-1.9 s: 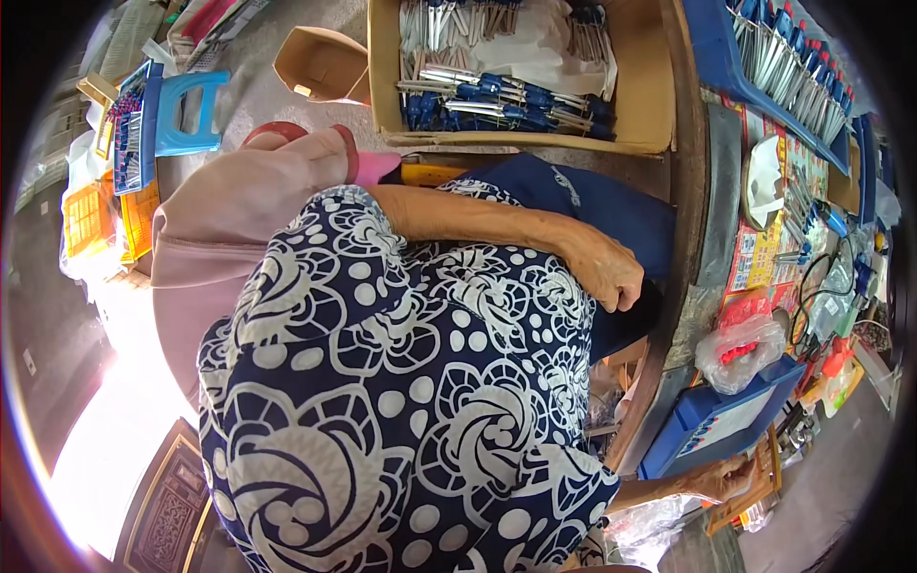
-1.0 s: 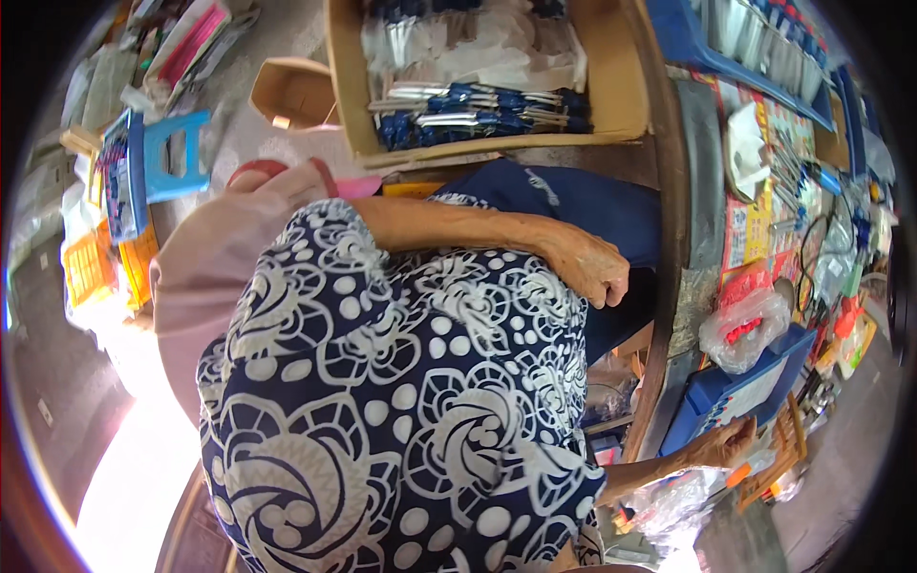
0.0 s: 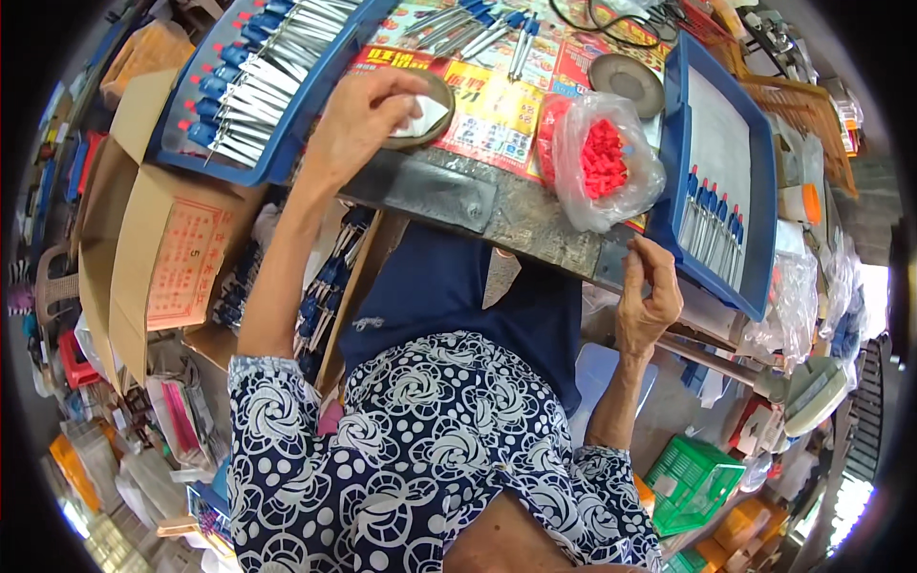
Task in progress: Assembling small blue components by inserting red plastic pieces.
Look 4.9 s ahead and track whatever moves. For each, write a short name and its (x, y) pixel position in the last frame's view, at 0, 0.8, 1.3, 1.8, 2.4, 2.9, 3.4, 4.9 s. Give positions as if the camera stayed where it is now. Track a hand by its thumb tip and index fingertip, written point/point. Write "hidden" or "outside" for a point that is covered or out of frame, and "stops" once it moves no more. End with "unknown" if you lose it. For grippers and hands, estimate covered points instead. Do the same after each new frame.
blue-headed metal drawing compass: (524, 44) (546, 38) (558, 34) (370, 87) (380, 117) (378, 118) (371, 103) (557, 189)
left hand: (414, 99)/(428, 92) (531, 37)/(522, 6) (545, 35)/(543, 26) (359, 84)/(380, 64) (363, 110)/(374, 93) (356, 108)/(379, 91) (346, 108)/(366, 90) (555, 180)/(561, 188)
right hand: (636, 255)/(641, 239) (611, 272)/(610, 258) (606, 271)/(606, 255) (596, 266)/(597, 251) (593, 276)/(593, 259) (597, 275)/(598, 257) (618, 228)/(619, 209) (594, 170)/(596, 160)

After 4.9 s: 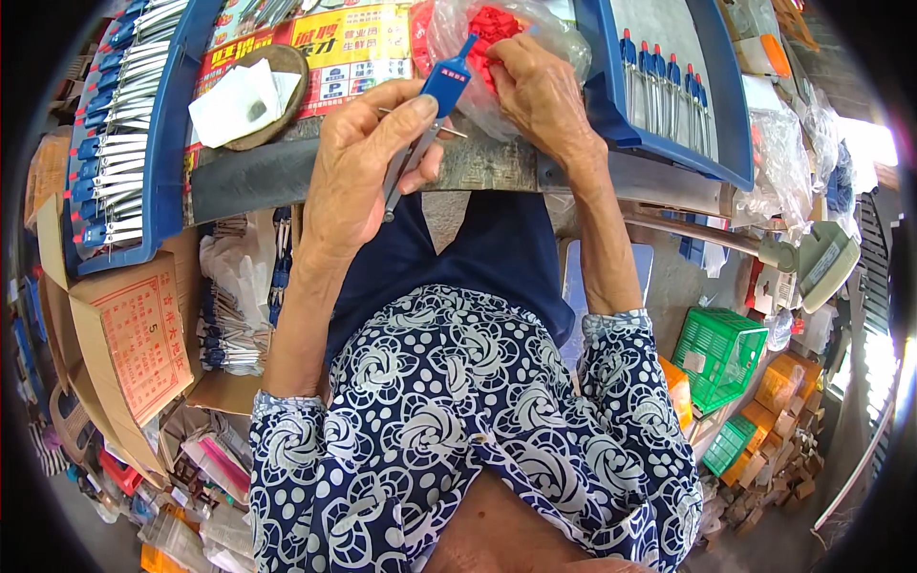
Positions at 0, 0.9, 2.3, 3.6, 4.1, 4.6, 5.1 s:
blue-headed metal drawing compass: (434, 109) (466, 125) (466, 139) (464, 162) (438, 245) (437, 316) (443, 318)
small red plastic cap: hidden (518, 64) (513, 77) (504, 111) (492, 226) (481, 313) (480, 315)
left hand: (428, 99)/(446, 104) (463, 119)/(475, 112) (460, 135)/(472, 129) (455, 157)/(463, 156) (436, 253)/(437, 245) (433, 317)/(435, 317) (434, 319)/(434, 317)
right hand: (497, 66)/(496, 54) (547, 61)/(530, 44) (537, 71)/(520, 58) (524, 107)/(507, 92) (507, 216)/(486, 211) (490, 309)/(478, 304) (487, 309)/(477, 307)

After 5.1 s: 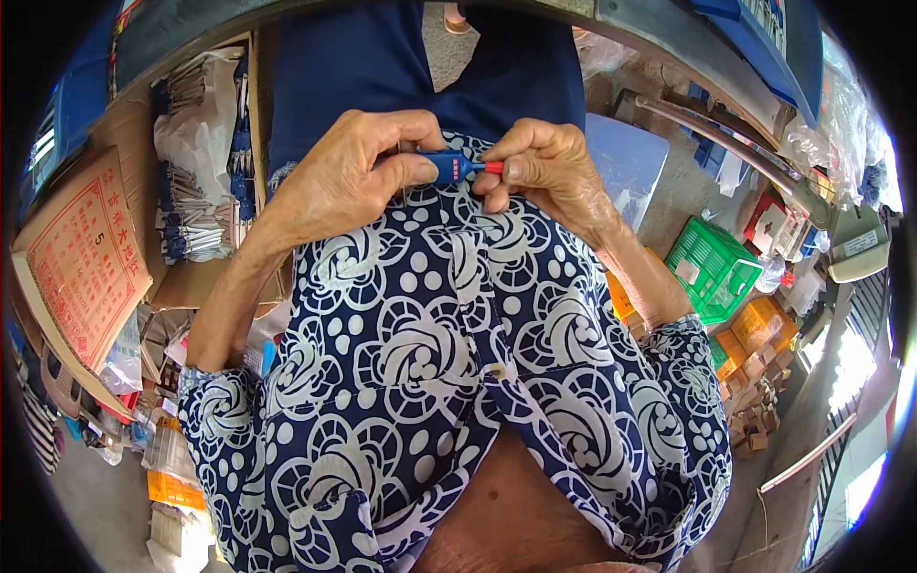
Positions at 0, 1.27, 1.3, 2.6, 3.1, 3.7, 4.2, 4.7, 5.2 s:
blue-headed metal drawing compass: (441, 168) (447, 159) (447, 160) (504, 35) hidden hidden (792, 36) stops
small red plastic cap: (494, 168) (486, 159) (487, 160) (571, 6) hidden hidden hidden hidden hidden
left hand: (428, 168)/(429, 167) (434, 161)/(432, 158) (437, 160)/(435, 158) (488, 51)/(503, 34) unknown
right hand: (506, 161)/(491, 157) (493, 171)/(487, 160) (493, 171)/(487, 160) (507, 97)/(501, 66) outside (794, 20)/(791, 17) (783, 56)/(787, 68) (776, 56)/(779, 64) (788, 52)/(788, 55)

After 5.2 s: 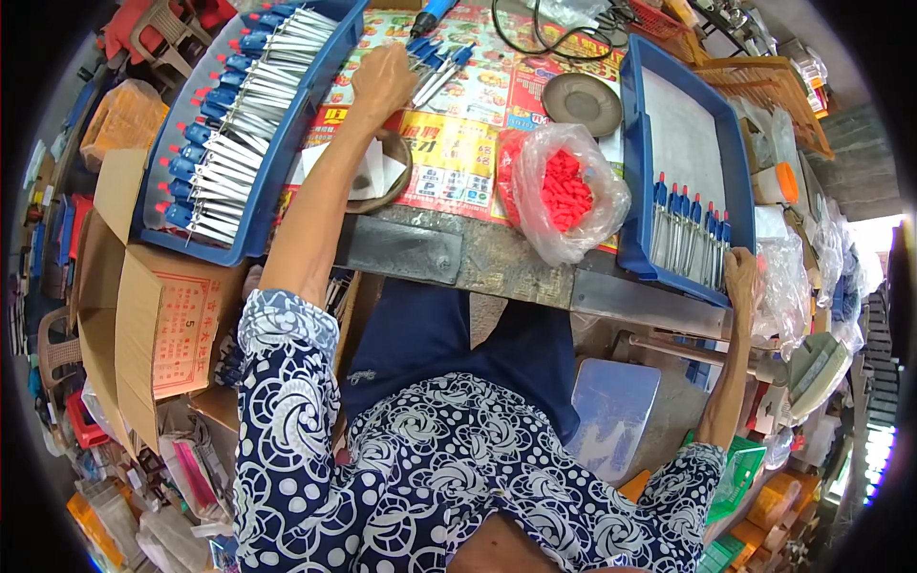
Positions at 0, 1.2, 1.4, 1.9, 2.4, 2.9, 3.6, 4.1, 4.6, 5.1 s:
blue-headed metal drawing compass: (421, 52) (424, 39) (401, 67) (325, 149) (345, 177) (358, 177) (325, 166) (406, 198) (464, 229) (512, 230)
left hand: (403, 68)/(397, 64) (415, 61)/(404, 62) (395, 56)/(397, 67) (313, 155)/(312, 139) (322, 169)/(331, 156) (319, 166)/(343, 148) (298, 172)/(304, 150) (389, 210)/(396, 214) (449, 238)/(454, 238) (498, 241)/(500, 238)
right hand: (730, 253)/(732, 254) (733, 254)/(731, 252) (747, 253)/(749, 247) (644, 212)/(642, 197) (638, 209)/(635, 197) (637, 209)/(635, 196) (584, 194)/(583, 183) (549, 181)/(554, 174) (551, 183)/(556, 179) (567, 204)/(575, 187)

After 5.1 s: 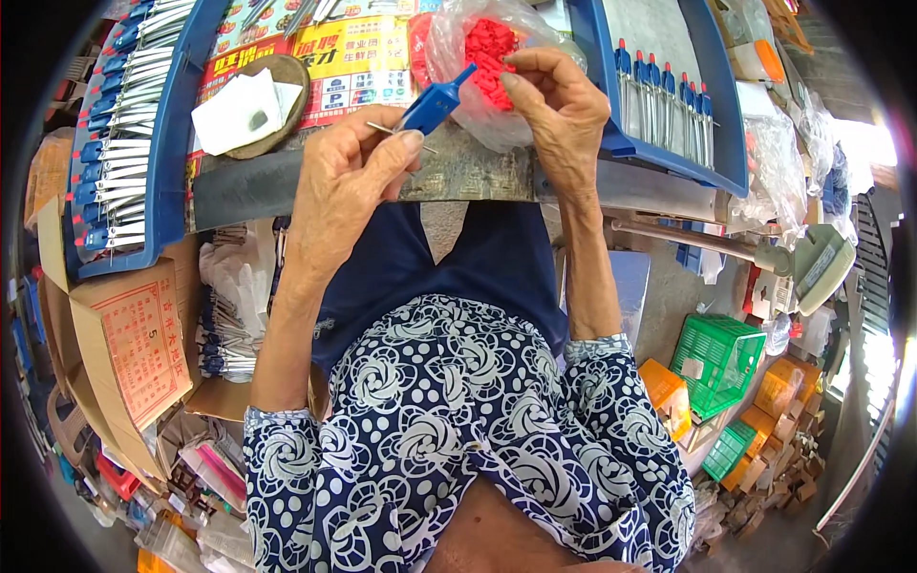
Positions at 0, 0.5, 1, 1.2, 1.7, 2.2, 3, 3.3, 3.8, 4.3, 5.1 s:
blue-headed metal drawing compass: (423, 116) (431, 118) (434, 123) (436, 127) (431, 133) (427, 140) (418, 263) (423, 317) (430, 324) (437, 318) (439, 320)
small red plastic cap: (509, 69) (499, 78) (499, 86) (499, 91) (493, 102) (484, 114) (472, 257) (471, 313) stops
left hand: (416, 136)/(421, 132) (423, 138)/(423, 134) (426, 144)/(426, 141) (426, 149)/(425, 142) (417, 157)/(412, 141) (418, 160)/(402, 153) (406, 276)/(399, 263) (414, 328)/(407, 317) (420, 333)/(414, 322) (427, 330)/(417, 320) (429, 330)/(420, 323)
right hand: (504, 79)/(510, 58) (505, 88)/(500, 66) (507, 94)/(500, 72) (507, 95)/(500, 74) (501, 103)/(493, 85) (490, 112)/(481, 96) (482, 255)/(472, 246) (478, 308)/(471, 306) (476, 317)/(467, 315) (468, 316)/(461, 311) (471, 323)/(467, 316)

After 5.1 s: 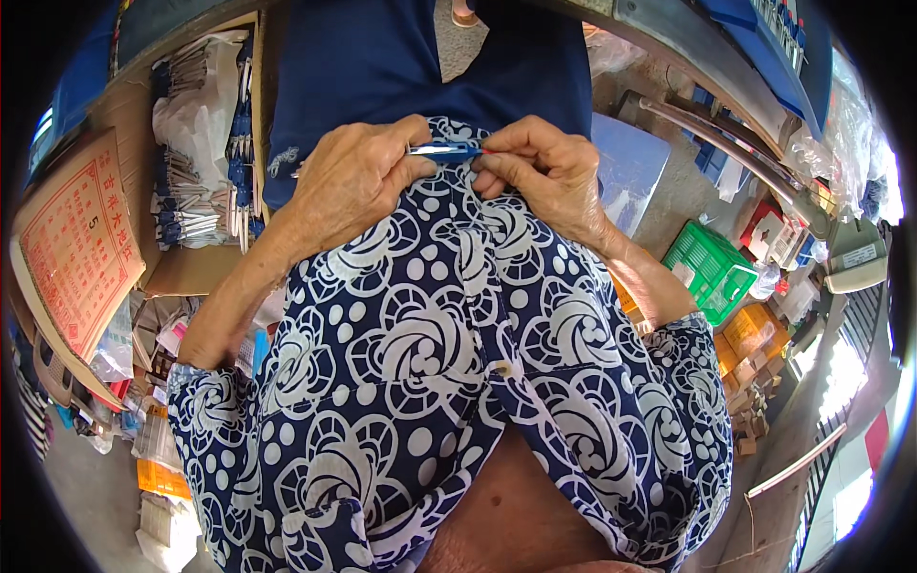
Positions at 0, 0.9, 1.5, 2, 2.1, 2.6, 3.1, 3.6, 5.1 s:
blue-headed metal drawing compass: (443, 150) (446, 121) outside hidden hidden (798, 54) (801, 52) hidden hidden
small red plastic cap: (484, 150) (494, 119) outside hidden hidden hidden hidden hidden hidden
left hand: (427, 163)/(414, 153) (434, 134)/(421, 132) outside unknown
right hand: (487, 160)/(483, 150) (483, 137)/(478, 112) (523, 53)/(525, 14) (785, 24)/(777, 8) unknown

